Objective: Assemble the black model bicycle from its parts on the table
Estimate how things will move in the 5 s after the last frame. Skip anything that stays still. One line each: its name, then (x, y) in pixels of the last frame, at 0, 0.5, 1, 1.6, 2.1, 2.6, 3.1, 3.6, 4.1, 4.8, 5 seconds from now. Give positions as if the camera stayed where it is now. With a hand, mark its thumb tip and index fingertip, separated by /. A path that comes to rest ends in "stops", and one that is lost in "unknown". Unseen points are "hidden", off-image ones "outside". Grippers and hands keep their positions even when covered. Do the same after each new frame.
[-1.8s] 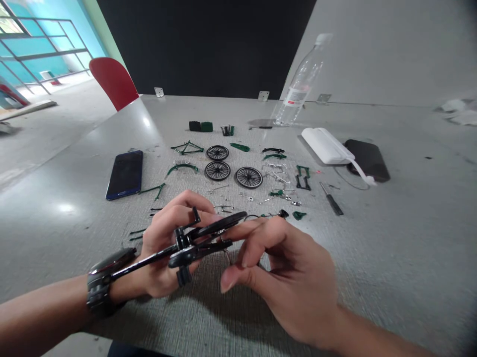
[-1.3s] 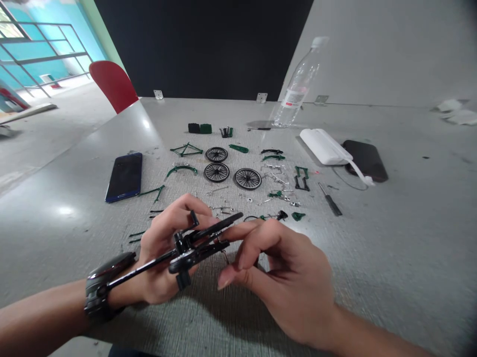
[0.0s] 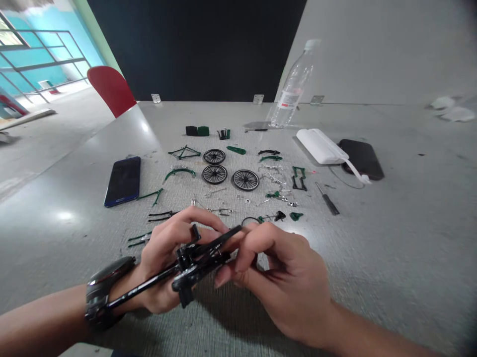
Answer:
black model bicycle frame with rear wheel: (191, 262) (194, 257) (203, 261) (203, 264) (205, 261) (209, 262) (207, 231) (209, 220) stops
left hand: (206, 287)/(216, 246) (214, 266)/(224, 239) (212, 273)/(230, 245) (217, 268)/(225, 237) (216, 261)/(223, 228) (212, 256)/(227, 234) (211, 238)/(225, 229) (221, 244)/(223, 231) (228, 241)/(229, 228) (227, 238)/(228, 227) (225, 238)/(227, 225)
right hand: (222, 261)/(239, 272) (232, 249)/(245, 257) (237, 244)/(242, 242) (246, 241)/(228, 239) (250, 236)/(231, 232) (253, 234)/(237, 233) (238, 227)/(236, 217) (232, 233)/(245, 234) stops

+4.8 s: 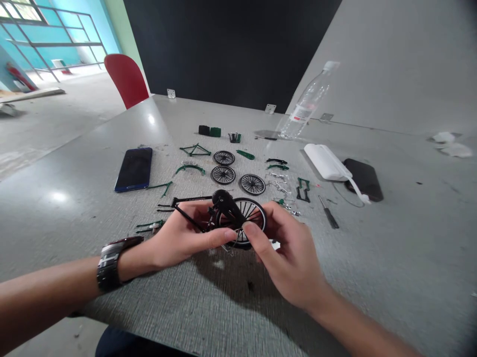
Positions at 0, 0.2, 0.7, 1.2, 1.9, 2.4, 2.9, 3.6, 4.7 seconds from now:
black model bicycle frame with rear wheel: (225, 218) (224, 218) (220, 222) (213, 242) (210, 220) (205, 212) (202, 210) (207, 218) (216, 251)
left hand: (240, 234)/(239, 225) (238, 234)/(239, 223) (237, 248)/(232, 227) (221, 245)/(224, 230) (212, 223)/(214, 212) (211, 216)/(210, 204) (209, 217)/(209, 202) (216, 227)/(217, 211) (213, 241)/(221, 246)
right hand: (242, 227)/(254, 234) (244, 230)/(251, 234) (246, 231)/(247, 231) (254, 228)/(238, 223) (263, 202)/(260, 202) (242, 212)/(239, 208) (243, 200)/(240, 204) (243, 203)/(238, 208) (251, 215)/(244, 216)

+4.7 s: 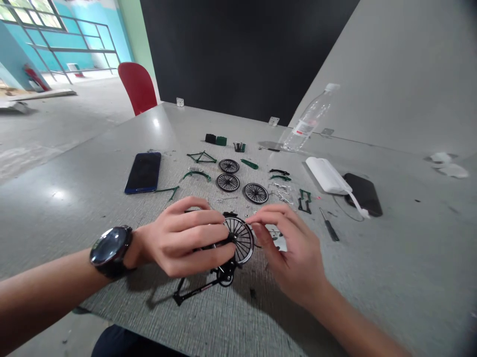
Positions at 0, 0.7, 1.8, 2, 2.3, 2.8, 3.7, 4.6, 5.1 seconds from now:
black model bicycle frame with rear wheel: (224, 256) (221, 253) (222, 255) (222, 255) (224, 261) (225, 248) (226, 236) (226, 237) (225, 240)
thin silver wire stay: hidden (239, 233) (239, 232) (240, 233) (236, 236) (234, 229) (231, 217) (228, 218) (227, 221)
left hand: (221, 246)/(228, 251) (225, 236)/(229, 246) (227, 245)/(233, 226) (229, 246)/(234, 225) (232, 247)/(238, 225) (223, 234)/(237, 223) (225, 212)/(231, 213) (228, 218)/(219, 214) (229, 222)/(219, 218)
right hand: (257, 223)/(250, 223) (256, 232)/(249, 229) (250, 233)/(249, 230) (246, 231)/(249, 228) (239, 236)/(233, 221) (241, 237)/(234, 210) (240, 227)/(239, 206) (239, 229)/(238, 208) (236, 231)/(237, 210)

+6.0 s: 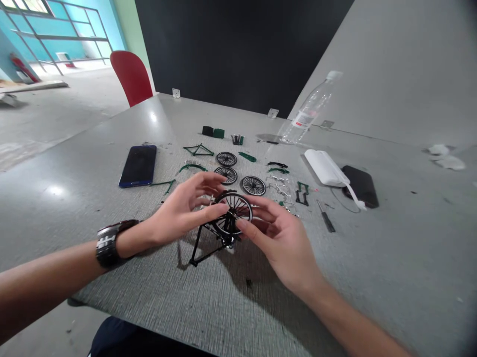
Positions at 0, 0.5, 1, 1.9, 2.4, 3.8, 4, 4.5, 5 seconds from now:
black model bicycle frame with rear wheel: (225, 227) (222, 224) (213, 213) (212, 211) (215, 214) (215, 219) stops
left hand: (229, 210)/(232, 186) (239, 227)/(241, 221) (233, 211)/(230, 213) (230, 205)/(226, 204) (233, 210)/(229, 211) (232, 220)/(226, 221) (232, 225)/(227, 224) (229, 226)/(224, 224) (230, 225)/(221, 224)
right hand: (238, 219)/(240, 199) (243, 214)/(243, 199) (258, 201)/(258, 201) (236, 204)/(236, 206) (247, 198)/(244, 198) (235, 213)/(231, 209) (233, 215)/(231, 213) (233, 217)/(232, 215) (233, 218)/(232, 217)

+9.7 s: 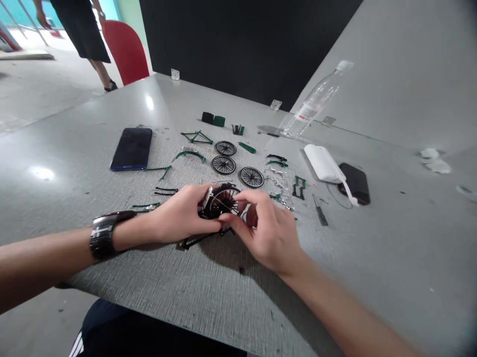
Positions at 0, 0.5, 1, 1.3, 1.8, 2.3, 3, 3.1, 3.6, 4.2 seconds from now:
black model bicycle frame with rear wheel: (214, 211) (215, 208) (211, 195) (203, 186) (205, 189) (211, 198) (214, 208) stops
left hand: (223, 221)/(223, 211) (224, 215)/(228, 204) (226, 196)/(222, 193) (220, 182)/(218, 179) (222, 187)/(218, 185) (227, 200)/(223, 196) (231, 212)/(227, 210) (230, 213)/(228, 210) (226, 215)/(223, 212) (231, 213)/(230, 207)
right hand: (226, 212)/(235, 201) (238, 208)/(235, 207) (263, 190)/(263, 190) (229, 205)/(230, 201) (225, 203)/(228, 202) (241, 197)/(241, 199) (235, 201)/(233, 200) (233, 202)/(232, 201) (234, 203)/(233, 204) (243, 197)/(242, 197)

